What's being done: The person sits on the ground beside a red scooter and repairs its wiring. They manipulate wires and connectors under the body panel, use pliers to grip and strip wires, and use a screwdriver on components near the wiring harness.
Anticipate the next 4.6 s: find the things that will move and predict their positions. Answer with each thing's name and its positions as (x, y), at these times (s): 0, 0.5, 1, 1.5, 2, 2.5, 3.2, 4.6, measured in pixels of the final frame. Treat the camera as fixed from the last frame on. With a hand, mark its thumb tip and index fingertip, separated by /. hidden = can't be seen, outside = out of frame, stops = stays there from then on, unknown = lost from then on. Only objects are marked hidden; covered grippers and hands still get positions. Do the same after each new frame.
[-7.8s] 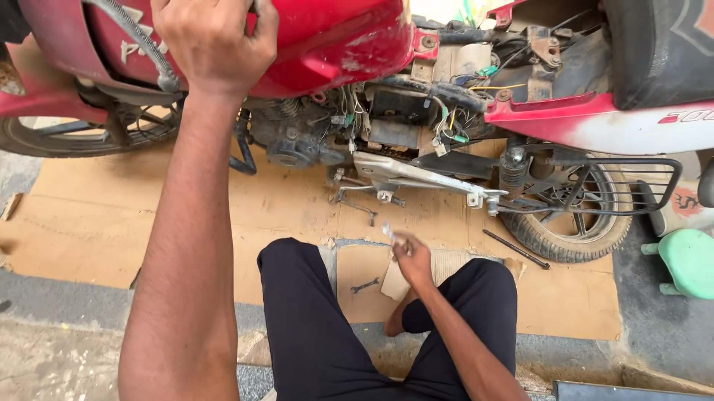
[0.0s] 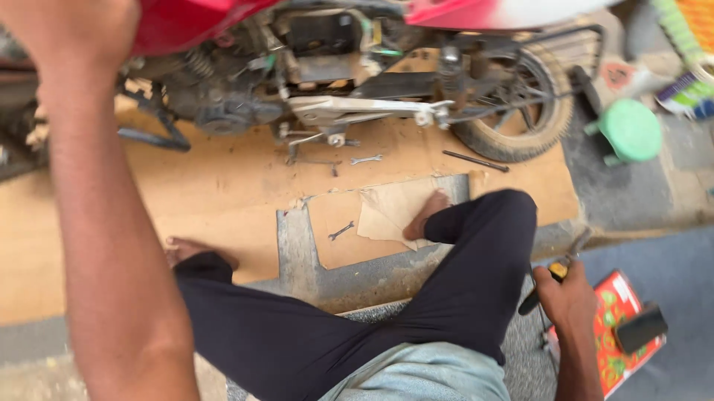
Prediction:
yellow and black pliers: (557, 271) (406, 161) (416, 132) (409, 128) (402, 122) (420, 136) (414, 112) (411, 121)
right hand: (534, 270)/(557, 272) (395, 170)/(387, 165) (418, 148)/(403, 134) (404, 135)/(396, 135) (403, 139)/(390, 133) (423, 154)/(409, 144) (411, 126)/(401, 115) (419, 139)/(408, 129)

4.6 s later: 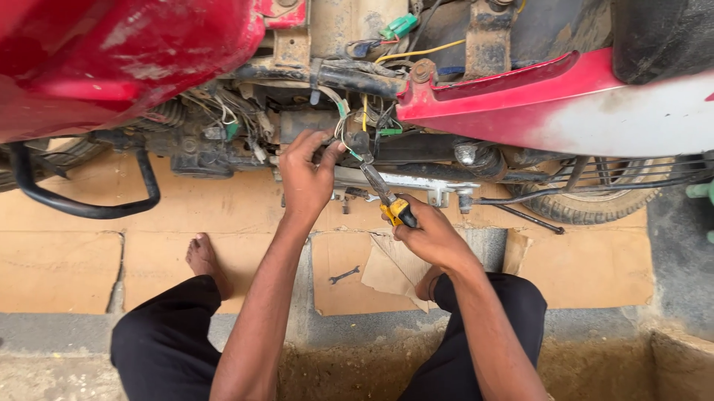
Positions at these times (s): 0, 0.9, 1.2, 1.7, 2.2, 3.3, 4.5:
yellow and black pliers: (392, 206) (410, 200) (415, 200) (409, 204) (404, 207) (388, 139) (358, 140)
black relay with yellow wire: (357, 143) (357, 143) (355, 144) (355, 145) (355, 147) (364, 155) (383, 157)
left hand: (339, 143)/(336, 132) (343, 120)/(340, 114) (346, 132)/(346, 117) (361, 143)/(354, 118) (338, 151)/(335, 134) (349, 159)/(348, 144) (340, 144)/(342, 136)
right hand: (396, 232)/(389, 213) (405, 224)/(397, 212) (407, 225)/(398, 211) (404, 226)/(396, 212) (394, 229)/(389, 217) (408, 169)/(412, 156) (364, 162)/(364, 158)

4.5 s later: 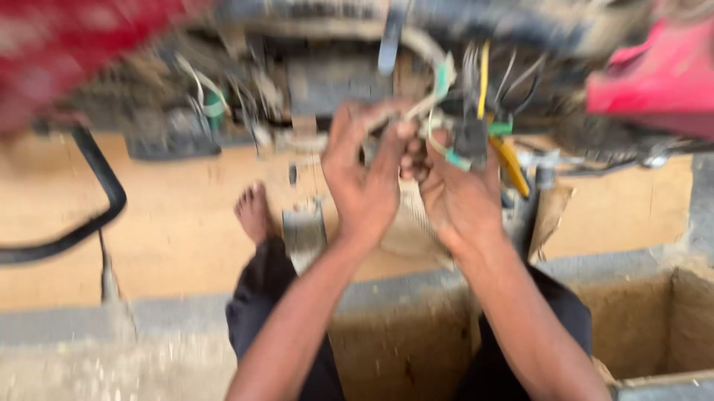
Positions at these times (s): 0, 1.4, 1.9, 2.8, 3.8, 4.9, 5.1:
pale wire bundle with green tape: (441, 87) (465, 109) (454, 109) (457, 116) (465, 123) (468, 115) (459, 118)
black relay with yellow wire: (470, 139) (514, 167) (513, 166) (512, 173) (521, 185) (520, 188) (510, 191)
left hand: (407, 128)/(410, 112) (445, 153)/(434, 121) (439, 135)/(429, 113) (442, 159)/(430, 138) (440, 152)/(420, 150) (473, 157)/(446, 157) (470, 170)/(440, 154)
right hand: (434, 144)/(432, 138) (473, 168)/(469, 161) (478, 162)/(475, 155) (486, 178)/(477, 172) (481, 182)/(466, 178) (484, 186)/(480, 164) (479, 187)/(475, 166)

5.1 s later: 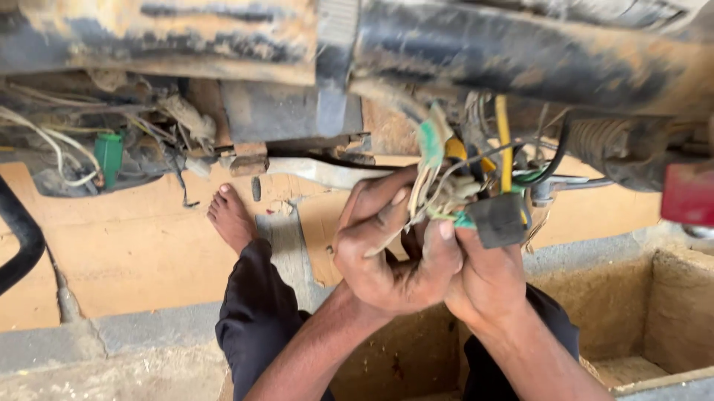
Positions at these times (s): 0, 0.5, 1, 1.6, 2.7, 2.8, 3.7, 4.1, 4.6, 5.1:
pale wire bundle with green tape: (430, 153) (417, 155) (411, 157) (410, 140) (411, 157) (410, 160) (392, 143) (408, 165) (436, 156) (393, 159)
black relay with yellow wire: (498, 219) (483, 219) (483, 222) (483, 210) (484, 222) (473, 221) (462, 216) (463, 232) (483, 215) (460, 225)
green wire connector: (527, 178) (527, 178) (527, 178) (527, 178) (527, 178) (527, 178) (501, 188) (510, 215) (513, 180) (501, 217)
left hand: (445, 221)/(407, 201) (427, 237)/(405, 179) (401, 216)/(406, 190) (403, 205)/(405, 196) (394, 216)/(417, 206) (388, 224)/(411, 189) (427, 264)/(393, 191) (428, 289)/(404, 203) (438, 280)/(424, 195) (410, 235)/(401, 185)
right hand: (461, 214)/(457, 185) (458, 220)/(450, 208) (460, 212)/(448, 227) (444, 212)/(435, 227) (449, 221)/(421, 180) (435, 230)/(410, 215) (471, 211)/(491, 171) (477, 218)/(497, 172) (527, 206)/(487, 215) (530, 212)/(501, 198)

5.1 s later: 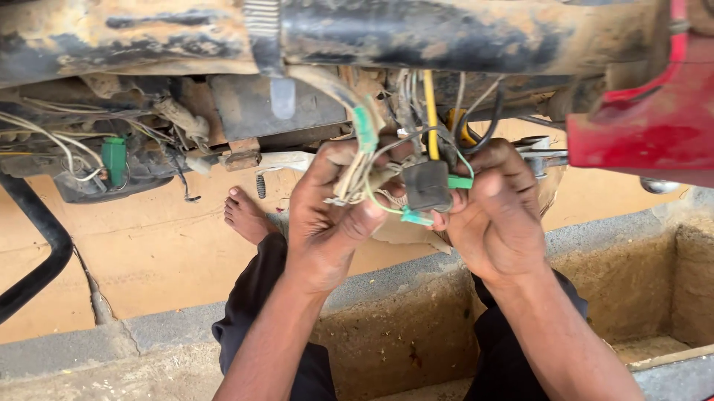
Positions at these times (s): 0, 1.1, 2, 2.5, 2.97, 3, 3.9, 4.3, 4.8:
pale wire bundle with green tape: (365, 139) (376, 133) (378, 136) (376, 140) (380, 138) (381, 137) (373, 147) (383, 153) (383, 154)
green wire connector: (460, 183) (461, 215) (440, 218) (433, 220) (434, 221) (436, 222) (441, 229) (433, 231) (425, 232)
left hand: (383, 208)/(376, 164) (398, 230)/(402, 186) (384, 216)/(396, 198) (377, 220)/(387, 200) (378, 219)/(388, 196) (378, 219)/(389, 196) (378, 224)/(390, 200) (383, 233)/(396, 212) (385, 235)/(386, 224)
right hand: (498, 181)/(473, 171) (487, 216)/(463, 213) (461, 227)/(460, 214) (452, 231)/(453, 212) (451, 234)/(457, 220) (454, 234)/(458, 221) (450, 243)/(463, 220) (442, 241)/(455, 226) (436, 244)/(450, 228)

